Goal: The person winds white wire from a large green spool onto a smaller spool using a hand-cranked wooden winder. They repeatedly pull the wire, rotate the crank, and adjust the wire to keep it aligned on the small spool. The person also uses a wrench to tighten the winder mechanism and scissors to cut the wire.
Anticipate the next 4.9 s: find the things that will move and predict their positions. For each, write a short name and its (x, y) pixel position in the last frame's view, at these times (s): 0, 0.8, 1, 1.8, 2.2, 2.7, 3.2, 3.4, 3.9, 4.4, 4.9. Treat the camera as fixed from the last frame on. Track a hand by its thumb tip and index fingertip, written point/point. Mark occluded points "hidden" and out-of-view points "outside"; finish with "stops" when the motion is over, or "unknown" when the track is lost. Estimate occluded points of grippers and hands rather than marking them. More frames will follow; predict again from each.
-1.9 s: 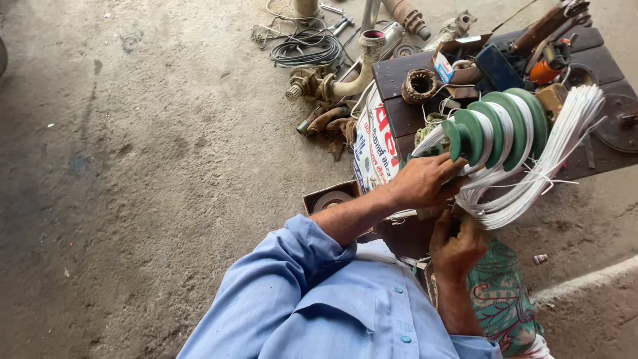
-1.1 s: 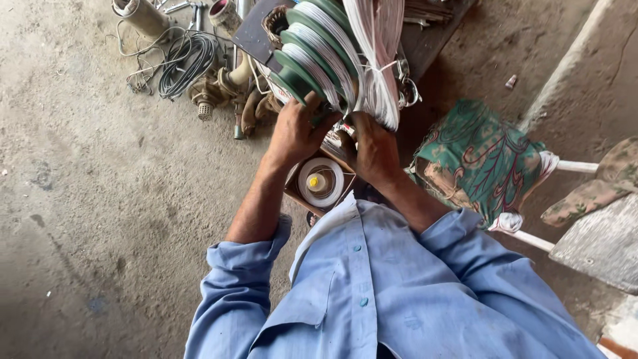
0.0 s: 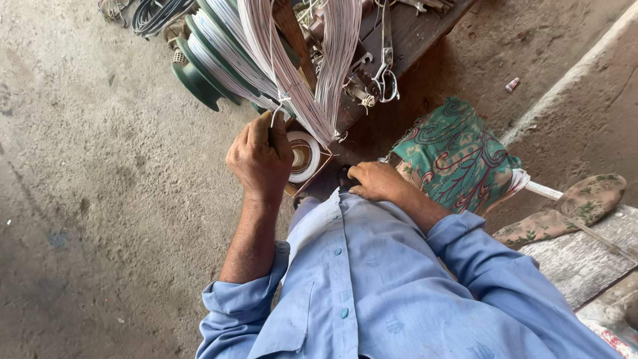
green stepped spool on wooden winder arm: (227, 55) (220, 52) (207, 46) (207, 46) (211, 48) (212, 45) (207, 49) stops
large tied coil of white wire: (299, 65) (301, 47) (290, 29) (290, 29) (291, 40) stops
short white tie wire: hidden hidden hidden outside outside outside outside outside (409, 31) (411, 23) (405, 26)
short white tie wire: hidden hidden hidden hidden hidden hidden outside outside (403, 39) (409, 24) (399, 44)
left hand: (279, 114)/(274, 119) (274, 148)/(236, 116) (257, 153)/(223, 136) (305, 236)/(302, 244) (300, 213)/(290, 210) (285, 185)/(273, 183) (279, 188)/(274, 183) (297, 183)/(291, 176) (295, 235)/(290, 230) (316, 221)/(309, 218) (309, 219)/(301, 215)
right hand: (352, 193)/(351, 177) (412, 103)/(413, 102) (441, 28)/(439, 31) outside outside outside outside outside (405, 25)/(407, 25) (408, 20)/(408, 14) (403, 27)/(405, 25)

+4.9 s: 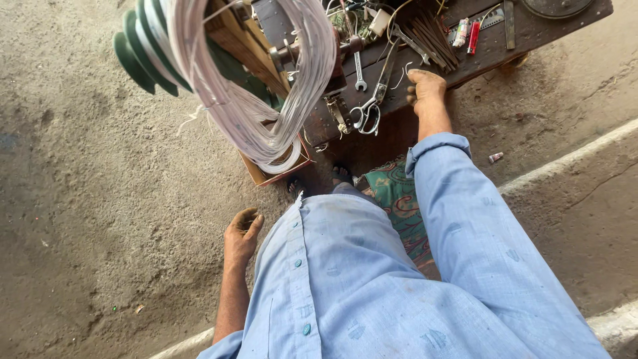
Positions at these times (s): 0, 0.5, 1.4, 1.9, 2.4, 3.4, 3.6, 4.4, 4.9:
green stepped spool on wooden winder arm: (155, 45) (155, 45) (155, 45) (155, 45) (155, 45) (213, 42) (219, 40) (216, 55) (209, 50)
large tied coil of white wire: (254, 70) (254, 70) (254, 70) (254, 70) (254, 70) (296, 66) (294, 68) (301, 77) (291, 75)
short white tie wire: (409, 67) (360, 126) (271, 181) (260, 189) (267, 167) (268, 114) (265, 111) hidden hidden
left hand: (262, 217)/(256, 209) (272, 194)/(269, 177) (262, 181)/(259, 178) (251, 170)/(247, 169) (215, 155)/(206, 104) (269, 109)/(277, 84) (272, 110)/(281, 88) (254, 99)/(270, 93) (251, 94)/(266, 85)
right hand: (406, 67)/(408, 65) (368, 130)/(364, 128) (283, 191)/(281, 184) (271, 201)/(267, 187) (264, 185)/(272, 181) (270, 114)/(281, 113) (270, 116)/(277, 110) (273, 117)/(278, 120) (262, 108)/(272, 108)

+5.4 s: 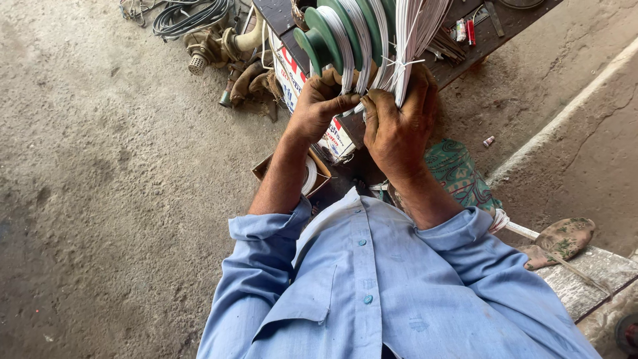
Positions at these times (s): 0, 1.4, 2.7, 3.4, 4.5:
green stepped spool on wooden winder arm: (347, 38) (340, 24) (338, 43) (348, 46) (338, 40)
large tied coil of white wire: (414, 48) (406, 38) (416, 39) (428, 42) (418, 43)
left hand: (355, 98)/(355, 84) (359, 96)/(358, 76) (358, 108)/(357, 90) (368, 108)/(354, 83) (351, 102)/(352, 91)
right hand: (361, 98)/(375, 89) (380, 94)/(369, 71) (355, 105)/(365, 81) (363, 99)/(381, 78) (368, 101)/(377, 68)

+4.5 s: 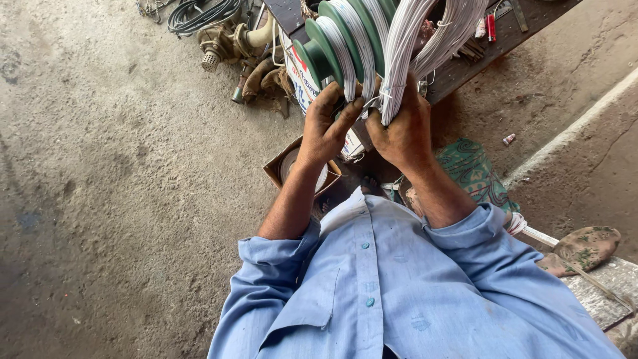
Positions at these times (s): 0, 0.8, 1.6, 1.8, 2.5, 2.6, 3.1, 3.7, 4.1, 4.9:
green stepped spool on wooden winder arm: (344, 48) (334, 46) (329, 54) (329, 54) (330, 53) (328, 54) (304, 56) (278, 57) (303, 42) (303, 42)
large tied coil of white wire: (424, 50) (414, 49) (409, 54) (409, 55) (411, 52) (412, 55) (392, 64) (382, 46) (399, 39) (399, 39)
short white tie wire: (367, 104) (356, 101) (356, 115) (355, 112) (349, 103) (348, 104) hidden hidden hidden hidden
short white tie wire: hidden hidden hidden hidden hidden hidden hidden (458, 56) (442, 66) (427, 74)
left hand: (358, 107)/(359, 96) (350, 98)/(350, 89) (355, 117)/(324, 84) (354, 117)/(327, 84) (360, 111)/(329, 89) (362, 113)/(328, 90) (350, 118)/(320, 99) (321, 126)/(286, 97) (368, 46)/outside (227, 162)/(189, 158)
right hand: (374, 106)/(383, 74) (367, 91)/(375, 77) (359, 114)/(364, 82) (357, 112)/(367, 82) (353, 104)/(372, 85) (353, 104)/(372, 85) (335, 123)/(363, 84) (348, 155)/(365, 82) (447, 61)/(449, 60) (417, 85)/(421, 62)

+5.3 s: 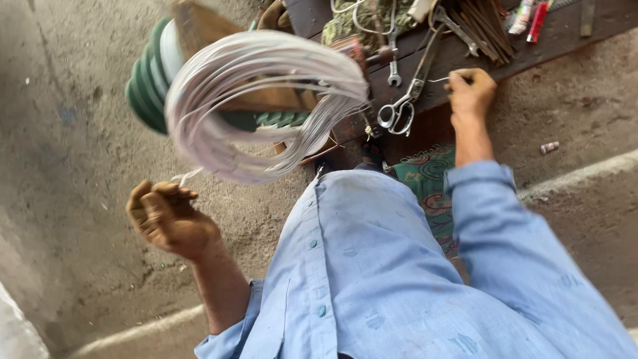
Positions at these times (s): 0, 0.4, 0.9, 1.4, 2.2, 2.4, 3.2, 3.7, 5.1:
green stepped spool on wooden winder arm: (164, 78) (164, 78) (164, 78) (164, 78) (221, 98) (246, 72) (219, 72) (218, 94) (189, 82)
large tied coil of white wire: (261, 105) (261, 105) (261, 105) (261, 105) (311, 95) (342, 75) (340, 93) (317, 79) (286, 93)
short white tie wire: (441, 80) (328, 179) (320, 209) (269, 246) hidden hidden hidden hidden (281, 144)
left hand: (151, 197)/(151, 187) (328, 344)/(346, 332) outside (271, 250)/(263, 237) (265, 132)/(240, 87) (294, 122)/(273, 71) (282, 134)/(283, 82) (281, 125)/(280, 93) (259, 130)/(253, 102)
right hand: (449, 68)/(453, 67) (349, 176)/(356, 171) (344, 212)/(354, 208) (294, 242)/(300, 236) (339, 125)/(350, 115) (333, 129)/(344, 119) (325, 141)/(338, 115) (308, 139)/(311, 131) (288, 136)/(292, 129)

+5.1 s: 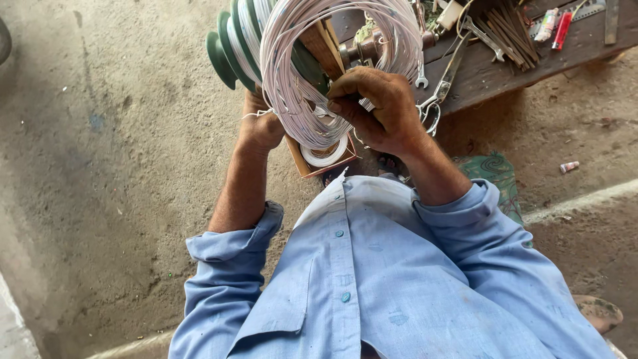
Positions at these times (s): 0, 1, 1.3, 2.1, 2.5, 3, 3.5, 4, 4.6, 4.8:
green stepped spool on wooden winder arm: (244, 45) (260, 35) (263, 34) (278, 28) (283, 26) (282, 28) (281, 27) (280, 23) (272, 30) (273, 30)
large tied coil of white wire: (334, 60) (351, 44) (353, 45) (363, 41) (368, 37) (367, 42) (366, 42) (364, 38) stops
short white tie wire: (327, 108) (326, 97) (329, 95) (339, 85) (341, 75) (339, 80) (339, 79) (337, 82) (334, 86) (333, 87)
left hand: (298, 107)/(293, 81) (313, 100)/(313, 85) (314, 101)/(315, 81) (319, 96)/(322, 76) (327, 95)/(331, 81) (326, 93)/(329, 81) (327, 93)/(331, 82) (326, 87)/(327, 77) (321, 94)/(322, 80) (321, 97)/(321, 81)
right hand: (332, 105)/(337, 96) (325, 104)/(328, 77) (325, 102)/(344, 92) (342, 91)/(337, 86) (341, 79)/(341, 74) (344, 86)/(344, 84) (342, 84)/(340, 81) (332, 93)/(332, 85) (335, 93)/(335, 97) (338, 93)/(336, 92)

